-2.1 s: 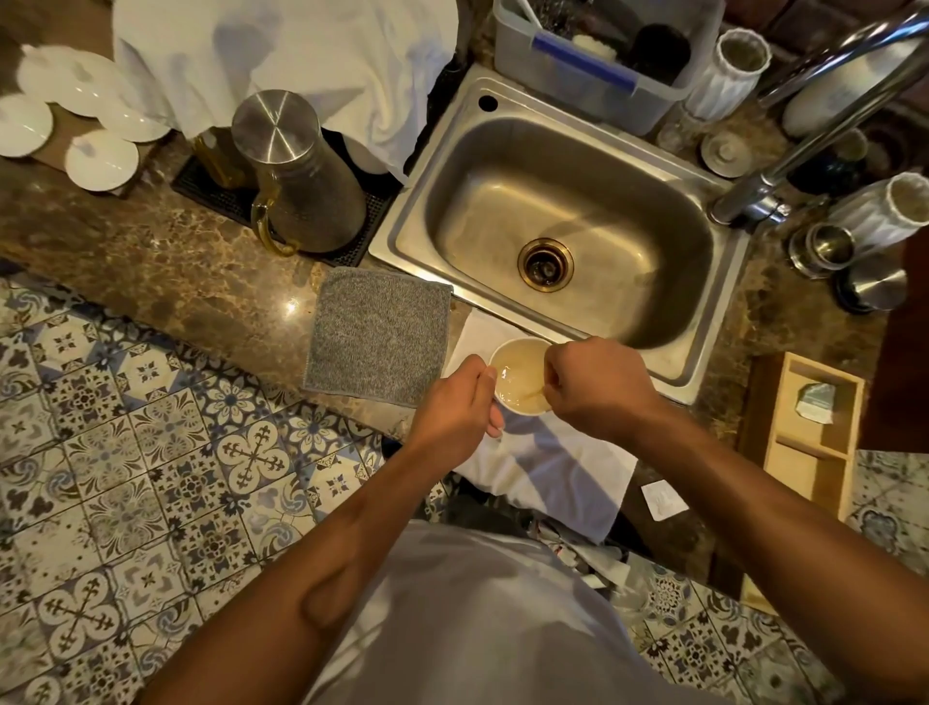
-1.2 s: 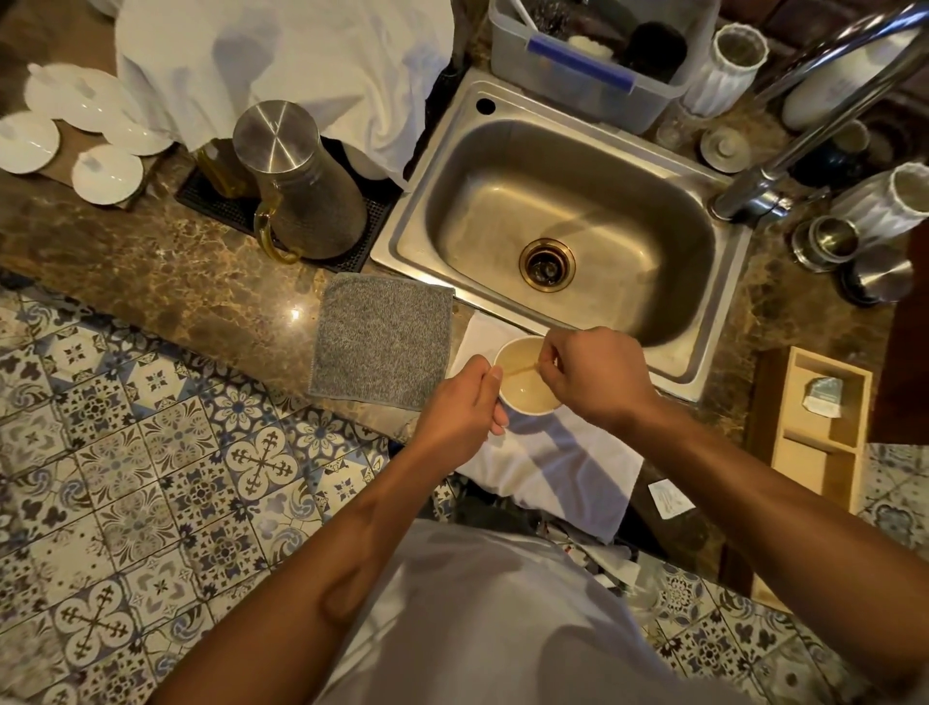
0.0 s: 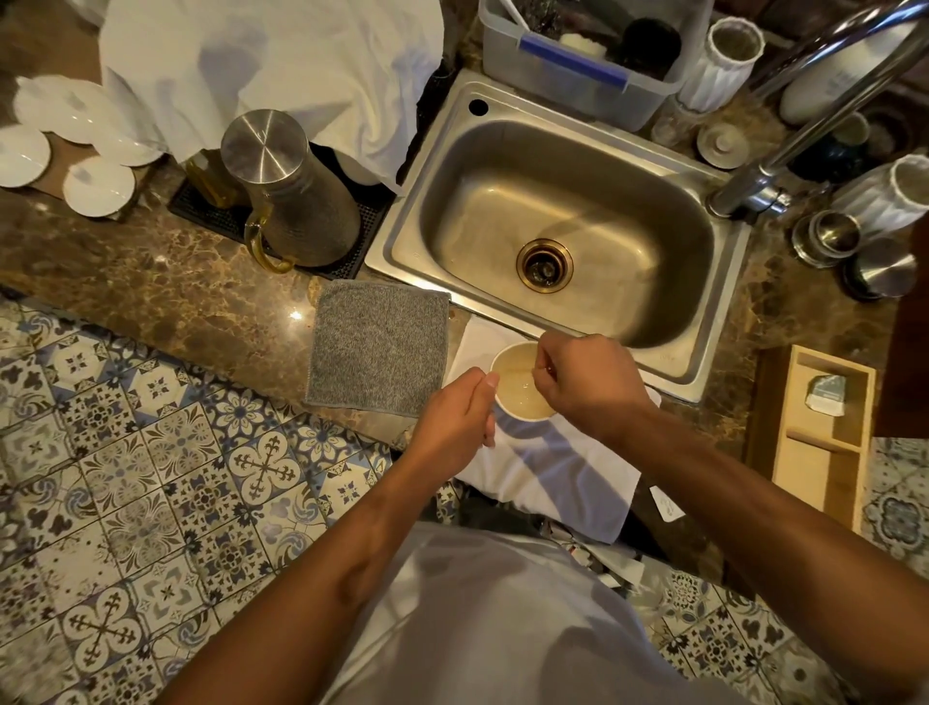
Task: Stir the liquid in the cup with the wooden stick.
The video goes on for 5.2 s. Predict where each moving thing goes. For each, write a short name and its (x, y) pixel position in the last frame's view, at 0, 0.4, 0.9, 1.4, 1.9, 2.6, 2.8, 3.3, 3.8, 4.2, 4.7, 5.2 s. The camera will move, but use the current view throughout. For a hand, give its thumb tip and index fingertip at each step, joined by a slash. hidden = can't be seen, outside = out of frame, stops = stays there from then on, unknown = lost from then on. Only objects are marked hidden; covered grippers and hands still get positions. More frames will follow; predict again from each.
wooden stirring stick: (525, 371) (525, 378) (525, 388) (524, 398) (513, 384) (511, 393) (527, 401) (523, 384) (519, 368) (529, 399) (541, 407) (523, 401)
right hand: (536, 359)/(541, 353) (546, 356)/(552, 347) (549, 369)/(552, 358) (528, 379)/(534, 369) (518, 368)/(526, 357) (510, 381)/(517, 372) (531, 381)/(537, 368) (514, 378)/(517, 375) (532, 351)/(536, 340) (538, 374)/(544, 377) (550, 391)/(560, 398) (529, 380)/(533, 380)

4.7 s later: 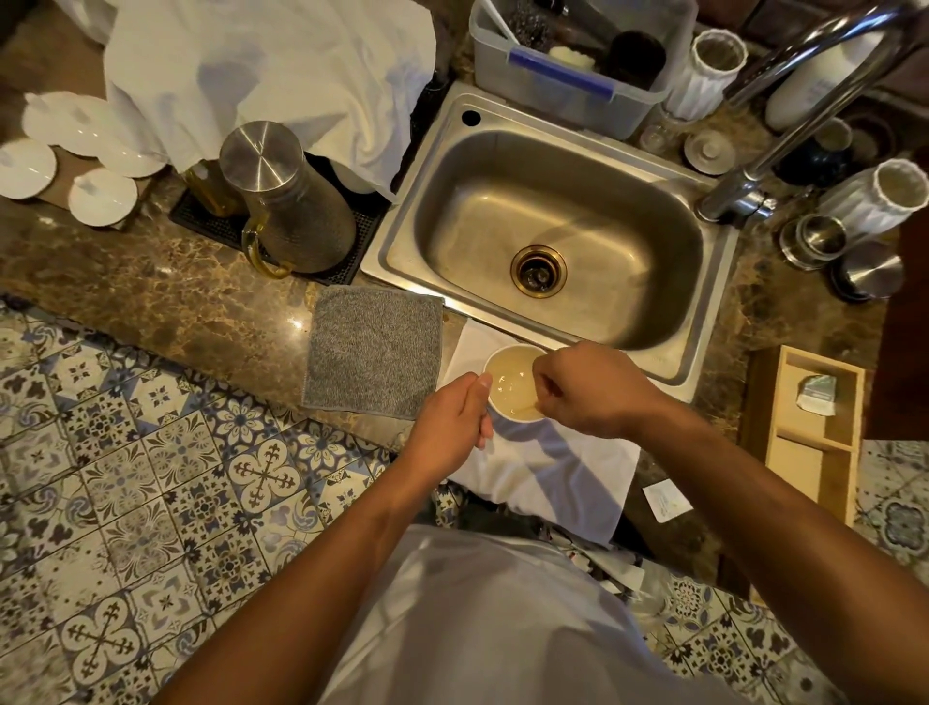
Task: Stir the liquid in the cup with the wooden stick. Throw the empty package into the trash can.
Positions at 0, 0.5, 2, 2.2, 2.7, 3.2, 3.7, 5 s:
wooden stirring stick: (530, 406) (511, 400) (610, 433) (599, 434) (589, 437) (590, 421) stops
empty white square packet: (666, 500) (666, 500) (666, 500) (666, 500) (666, 500) (666, 500) (666, 500) (684, 514)
left hand: (485, 377)/(488, 413) (482, 380)/(487, 416) (480, 377)/(485, 413) (480, 377)/(484, 411) (479, 379)/(479, 412) (518, 358)/(491, 366) (614, 392)/(598, 394) (696, 506)/(702, 489)
right hand: (539, 390)/(548, 397) (519, 380)/(523, 380) (625, 462)/(607, 464) (610, 464)/(591, 488) (593, 460)/(591, 505) (616, 459)/(611, 490) (660, 478)/(655, 493) (668, 514)/(707, 515)

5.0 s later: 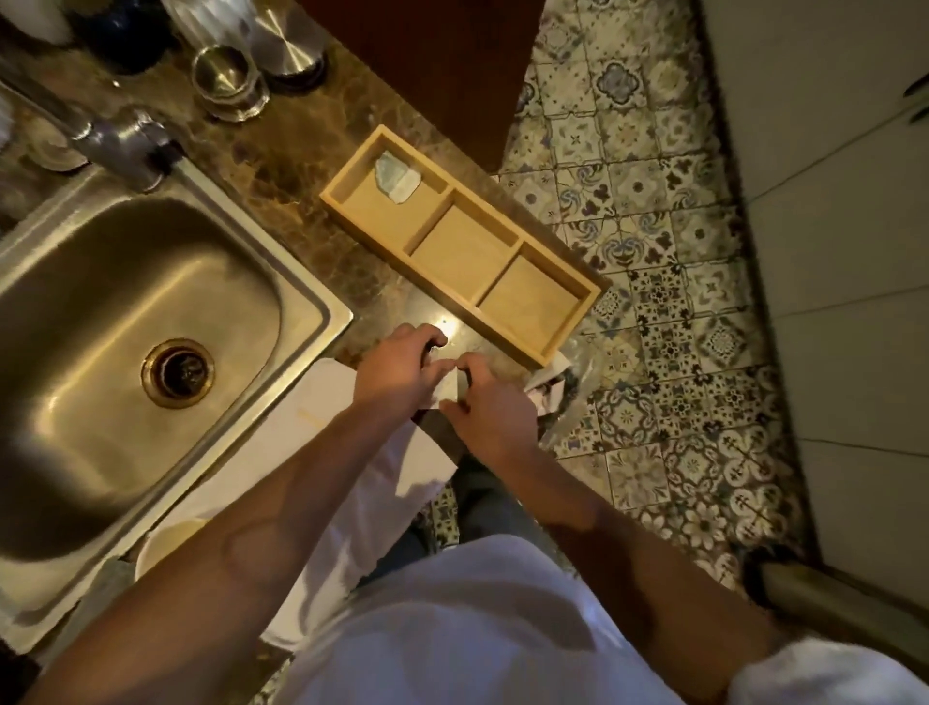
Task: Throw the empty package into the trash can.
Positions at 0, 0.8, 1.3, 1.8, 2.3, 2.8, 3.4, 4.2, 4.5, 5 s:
empty white square packet: (447, 385) (436, 387) (467, 386) (598, 422) outside outside (811, 590) (603, 434) (579, 423) (569, 416)
small torn white packet strip: hidden hidden (449, 353) (509, 352) (544, 480) (690, 593) (652, 469) (555, 409) (538, 408) (540, 401)
left hand: (452, 360)/(443, 339) (432, 350)/(416, 360) (434, 345)/(431, 352) (485, 354)/(496, 359) (511, 463)/(522, 454) (659, 555)/(663, 566) (630, 466)/(638, 475) (546, 407)/(548, 414) (530, 407)/(529, 414) (533, 401)/(529, 409)
right hand: (445, 396)/(460, 359) (448, 384)/(458, 382) (473, 380)/(479, 396) (570, 383)/(576, 412) (693, 509)/(670, 535) (794, 617)/(770, 625) (739, 526)/(725, 536) (588, 434)/(580, 445) (566, 429)/(558, 439) (554, 419)/(547, 428)

